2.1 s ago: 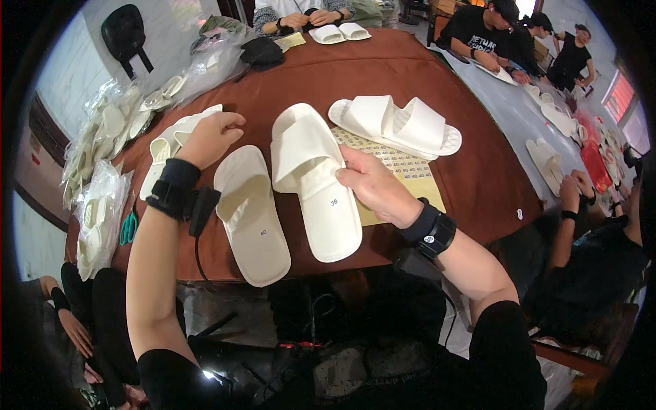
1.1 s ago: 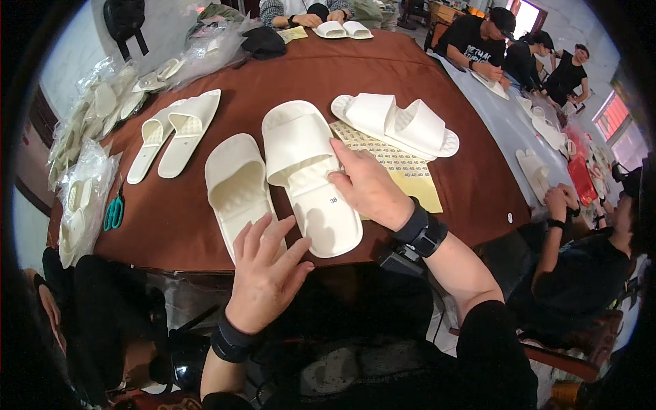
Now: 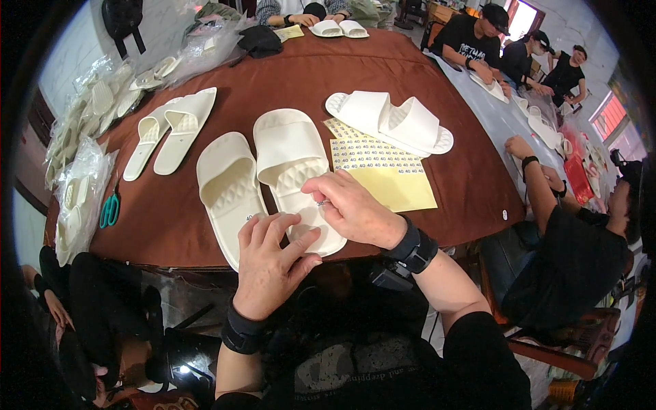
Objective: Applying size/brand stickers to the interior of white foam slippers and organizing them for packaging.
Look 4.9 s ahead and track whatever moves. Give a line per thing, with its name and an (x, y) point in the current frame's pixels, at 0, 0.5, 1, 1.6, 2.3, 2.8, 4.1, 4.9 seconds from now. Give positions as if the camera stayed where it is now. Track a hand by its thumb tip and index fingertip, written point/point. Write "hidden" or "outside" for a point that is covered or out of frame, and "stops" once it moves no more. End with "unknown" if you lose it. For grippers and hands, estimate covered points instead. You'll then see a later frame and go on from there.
white foam slipper, size 38: (297, 178) (298, 179) (296, 179) (296, 178) (295, 179) (290, 175) (296, 168) (301, 165)
left hand: (317, 260)/(313, 233) (317, 261)/(314, 233) (317, 261)/(314, 233) (316, 261)/(314, 232) (315, 260)/(315, 232) (316, 260)/(305, 227) stops
right hand: (329, 203)/(309, 189) (327, 202)/(308, 187) (326, 201)/(309, 184) (319, 194)/(308, 183) (327, 189)/(313, 177) (298, 210)/(287, 188) (300, 194)/(288, 177) (302, 184)/(290, 173)

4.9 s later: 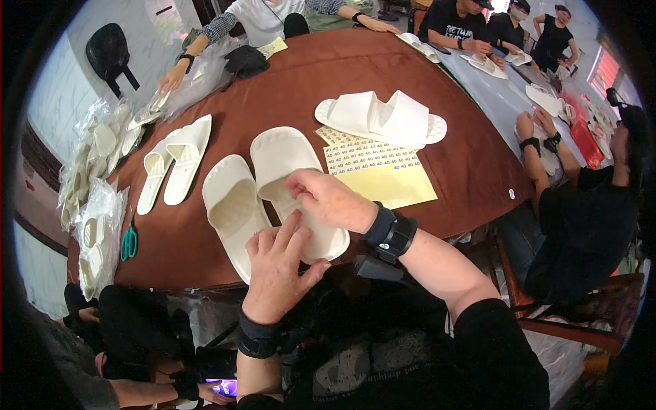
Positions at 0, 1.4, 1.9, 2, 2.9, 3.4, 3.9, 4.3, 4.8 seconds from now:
white foam slipper, size 38: (292, 179) (301, 174) (302, 171) (301, 173) (287, 188) (302, 190) (300, 174) (303, 193) (318, 202)
white foam slipper, size 40: (238, 213) (238, 213) (238, 213) (238, 213) (238, 213) (243, 225) (237, 237) (204, 206) (269, 176)
left hand: (320, 265)/(307, 234) (323, 269)/(298, 225) (322, 264)/(300, 224) (323, 263)/(302, 223) (240, 286)/(256, 295) (267, 281)/(278, 280) (273, 289)/(283, 280) (279, 278)/(285, 273) (344, 273)/(342, 262)
right hand: (302, 195)/(290, 186) (295, 188)/(288, 184) (300, 182)/(293, 179) (301, 181)/(293, 178) (299, 182)/(289, 170) (280, 164)/(279, 140) (312, 150)/(322, 138) (380, 152)/(377, 164) (390, 227)/(363, 225)

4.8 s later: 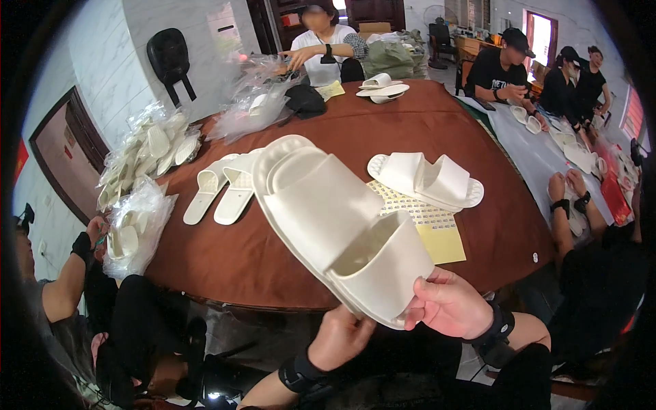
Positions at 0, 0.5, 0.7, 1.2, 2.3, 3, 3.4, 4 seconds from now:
white foam slipper, size 38: (364, 251) (377, 239) (404, 214) (482, 137) (485, 158) stops
white foam slipper, size 40: (323, 220) (343, 209) (378, 183) (473, 127) (477, 152) stops
white foam slipper: (238, 187) (238, 187) (238, 187) (238, 187) (253, 179) (311, 223) (309, 218) (313, 215)
white foam slipper: (207, 190) (207, 190) (207, 190) (207, 190) (207, 190) (207, 190) (207, 190) (303, 175)
left hand: (373, 315)/(373, 305) (403, 308)/(399, 294) (389, 314)/(385, 295) (265, 228)/(266, 223) (244, 208)/(231, 196) (258, 276)/(259, 238) (267, 262)/(268, 225) (286, 215)/(280, 189)
right hand: (421, 281)/(399, 276) (436, 255)/(415, 255) (465, 230)/(453, 231) (512, 146)/(501, 145) (513, 177)/(507, 168) (501, 189)/(495, 176) (498, 193)/(491, 181) (481, 202)/(475, 191)

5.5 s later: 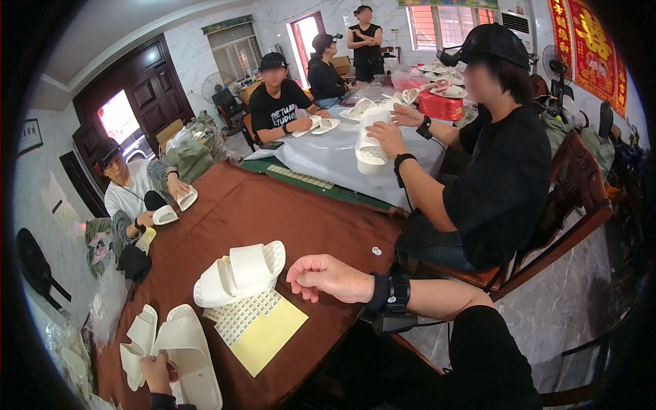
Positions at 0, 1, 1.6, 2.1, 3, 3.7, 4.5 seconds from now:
white foam slipper: (190, 354) (199, 351) (199, 351) (199, 351) (199, 351) (201, 357) (176, 367)
white foam slipper: (164, 343) (174, 371) (181, 379) (192, 387) (201, 392) (201, 396) outside
left hand: (161, 351)/(166, 366) (184, 391)/(178, 385) (194, 400)/(191, 395) (197, 402)/(199, 400) outside/(188, 408) (188, 407)/(176, 399) outside/(179, 405)
right hand: (297, 279)/(289, 282) (295, 280)/(288, 284) (290, 290)/(284, 293) (295, 287)/(286, 290) (207, 329)/(199, 324) (192, 332)/(184, 325) (163, 312)/(146, 308)

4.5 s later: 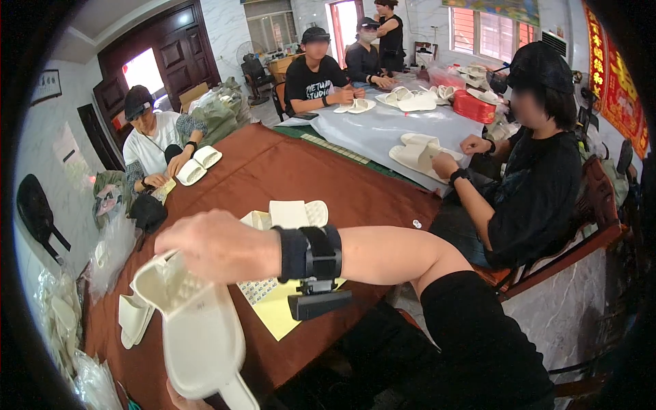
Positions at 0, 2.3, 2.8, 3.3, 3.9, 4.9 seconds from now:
white foam slipper: (193, 323) (315, 153) stops
white foam slipper: (234, 392) (342, 154) stops
right hand: (191, 257)/(170, 250) (326, 211)/(312, 210) (339, 227)/(323, 223) (360, 171)/(345, 151) outside outside

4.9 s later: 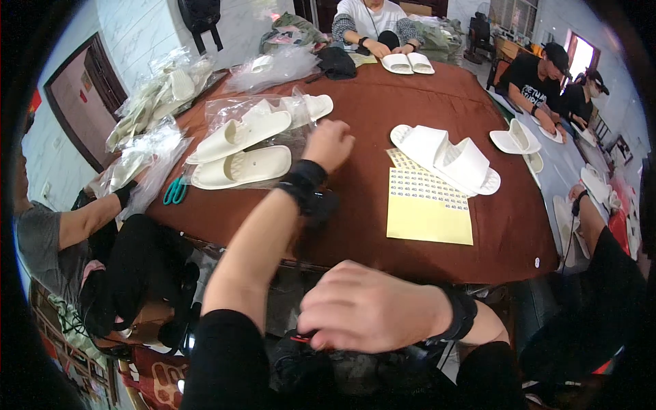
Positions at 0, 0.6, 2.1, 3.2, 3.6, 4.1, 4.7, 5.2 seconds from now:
white foam slipper, size 40: (239, 136) (233, 113) (400, 200) (388, 207) (391, 207) (388, 206) stops
white foam slipper, size 40: (241, 167) (241, 167) (345, 227) (329, 219) (322, 203) stops
left hand: (348, 138)/(344, 131) (215, 140)/(210, 134) (345, 201)/(360, 184) (303, 208)/(308, 181) (366, 269)/(378, 246) (379, 270)/(387, 248) stops
right hand: (319, 346)/(308, 328) (417, 283)/(412, 275) (442, 216)/(431, 189) (422, 242)/(416, 223) (415, 217)/(412, 211) (402, 213)/(394, 203) (396, 213)/(388, 204) (390, 210)/(384, 204)

